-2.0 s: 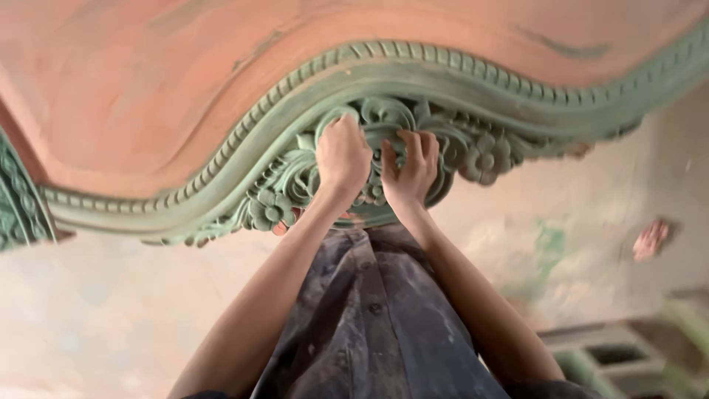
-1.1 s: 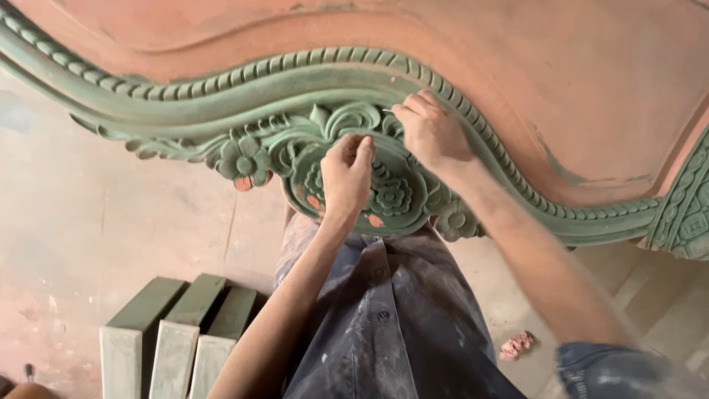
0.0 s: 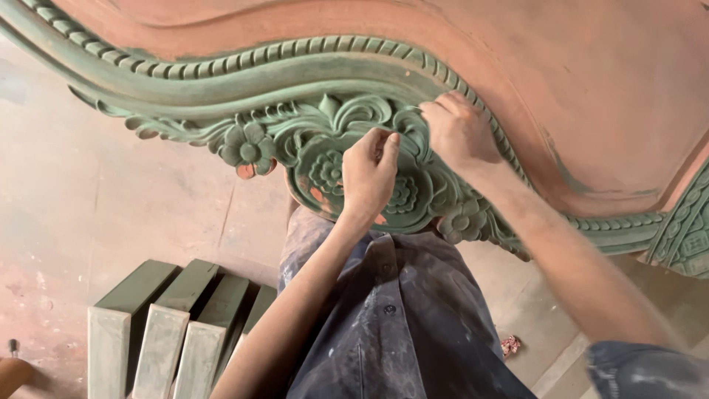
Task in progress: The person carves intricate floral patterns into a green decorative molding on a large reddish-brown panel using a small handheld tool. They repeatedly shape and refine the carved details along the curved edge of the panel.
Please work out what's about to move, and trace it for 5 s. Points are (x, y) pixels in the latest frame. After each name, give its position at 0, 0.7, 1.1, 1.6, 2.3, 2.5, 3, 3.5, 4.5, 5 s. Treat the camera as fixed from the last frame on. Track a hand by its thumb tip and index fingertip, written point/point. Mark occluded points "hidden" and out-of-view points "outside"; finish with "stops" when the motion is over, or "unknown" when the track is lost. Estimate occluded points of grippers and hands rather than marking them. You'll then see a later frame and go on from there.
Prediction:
small grey-green piece of sandpaper: (421, 107) (418, 109) (418, 112) (418, 116) (386, 108) hidden hidden hidden hidden (360, 169)
left hand: (395, 134)/(390, 136) (400, 134)/(396, 139) (398, 132)/(393, 139) (406, 131)/(398, 135) (382, 121)/(382, 111) (374, 104)/(388, 96) (372, 108)/(386, 106) (376, 109)/(375, 107) (331, 104)/(337, 101) (359, 173)/(355, 169)
right hand: (425, 112)/(421, 106) (426, 119)/(422, 112) (435, 124)/(430, 117) (426, 124)/(424, 115) (417, 150)/(409, 128) (440, 143)/(437, 131) (429, 130)/(429, 124) (426, 125)/(426, 123) (425, 124)/(429, 124) (431, 125)/(433, 124)

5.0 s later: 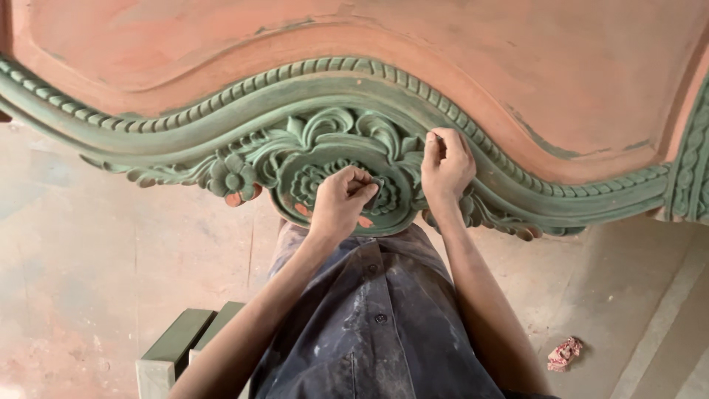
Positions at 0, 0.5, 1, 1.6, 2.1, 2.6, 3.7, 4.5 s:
small grey-green piece of sandpaper: (376, 183) (380, 174) (360, 167) (325, 147) (316, 137) (323, 119) (317, 127) (314, 129)
left hand: (375, 186)/(371, 184) (374, 175)/(373, 172) (353, 167)/(353, 166) (316, 144)/(322, 142) (309, 134)/(311, 133) (312, 123)/(315, 117) (306, 128)/(307, 121) (295, 132)/(305, 125)
right hand: (431, 134)/(433, 133) (387, 187)/(377, 187) (362, 179)/(361, 174) (319, 159)/(323, 142) (311, 142)/(324, 128) (325, 130)/(335, 120) (312, 138)/(318, 123) (311, 142)/(317, 121)

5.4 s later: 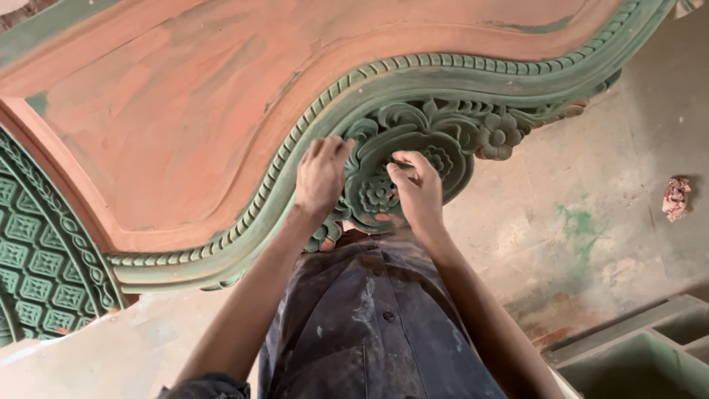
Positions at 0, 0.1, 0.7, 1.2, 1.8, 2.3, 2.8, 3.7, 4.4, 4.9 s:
small grey-green piece of sandpaper: (348, 143) (346, 143) (347, 131) (349, 144) (347, 149) (349, 141) (346, 140) (353, 134) (351, 145) (336, 152)
left hand: (341, 160)/(349, 140) (342, 172)/(351, 145) (355, 169)/(350, 134) (358, 178)/(353, 141) (360, 181)/(355, 147) (355, 173)/(358, 141) (353, 147)/(343, 130) (356, 141)/(341, 129) (352, 145)/(337, 137) (346, 151)/(330, 151)
right hand: (391, 167)/(394, 156) (394, 169)/(394, 158) (388, 180)/(389, 173) (400, 157)/(413, 140) (384, 155)/(406, 134) stops

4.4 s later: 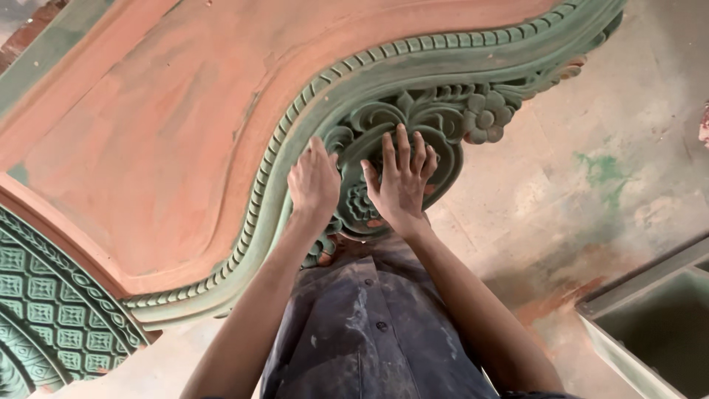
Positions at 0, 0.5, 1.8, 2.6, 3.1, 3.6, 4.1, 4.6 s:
small grey-green piece of sandpaper: (331, 155) (315, 167) (331, 126) (332, 135) (328, 139) (323, 174) (323, 168) (238, 214)
left hand: (333, 155)/(315, 150) (326, 164)/(309, 167) (331, 128)/(331, 121) (342, 139)/(326, 137) (338, 139)/(323, 140) (338, 165)/(323, 172) (324, 170)/(315, 167) (240, 209)/(234, 217)

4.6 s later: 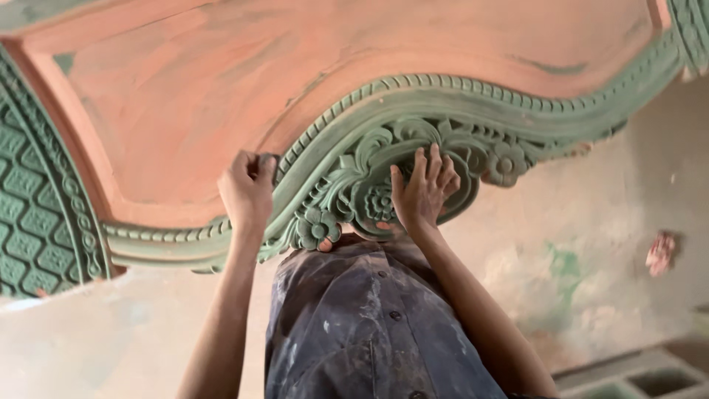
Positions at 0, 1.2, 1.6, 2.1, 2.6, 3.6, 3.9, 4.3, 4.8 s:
small grey-green piece of sandpaper: (266, 163) (363, 176) (359, 155) hidden hidden hidden hidden hidden hidden
left hand: (270, 158)/(261, 165) (368, 176)/(357, 176) (359, 161)/(353, 153) (377, 140)/(375, 136) (354, 151)/(357, 144) (355, 152)/(344, 148) (352, 152)/(346, 152) (355, 147)/(362, 137) (352, 149)/(352, 141)
right hand: (395, 168)/(420, 150) (428, 170)/(432, 163) (407, 171)/(424, 151) (404, 166)/(423, 150) (402, 162)/(421, 145) stops

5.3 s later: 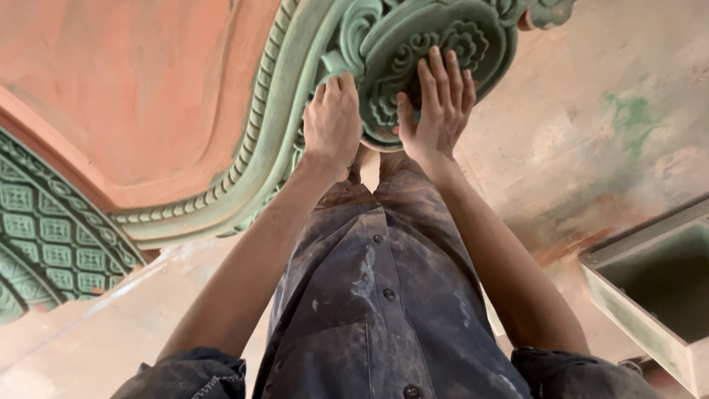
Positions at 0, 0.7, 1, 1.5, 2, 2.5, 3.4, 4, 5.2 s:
small grey-green piece of sandpaper: hidden hidden hidden (339, 97) (330, 113) (326, 110) (335, 108) (340, 124) (316, 80)
left hand: (346, 113)/(343, 93) (349, 92)/(333, 84) (348, 95)/(330, 94) (350, 91)/(332, 100) (338, 111)/(327, 117) (329, 111)/(322, 109) (337, 117)/(331, 108) (340, 124)/(334, 129) (323, 100)/(312, 71)
right hand: (404, 92)/(424, 61) (407, 93)/(429, 60) (405, 93)/(426, 61) (408, 85)/(429, 52) (407, 84)/(426, 51) (409, 85)/(429, 55) (407, 89)/(428, 59) (363, 128)/(366, 127) (350, 111)/(352, 95)

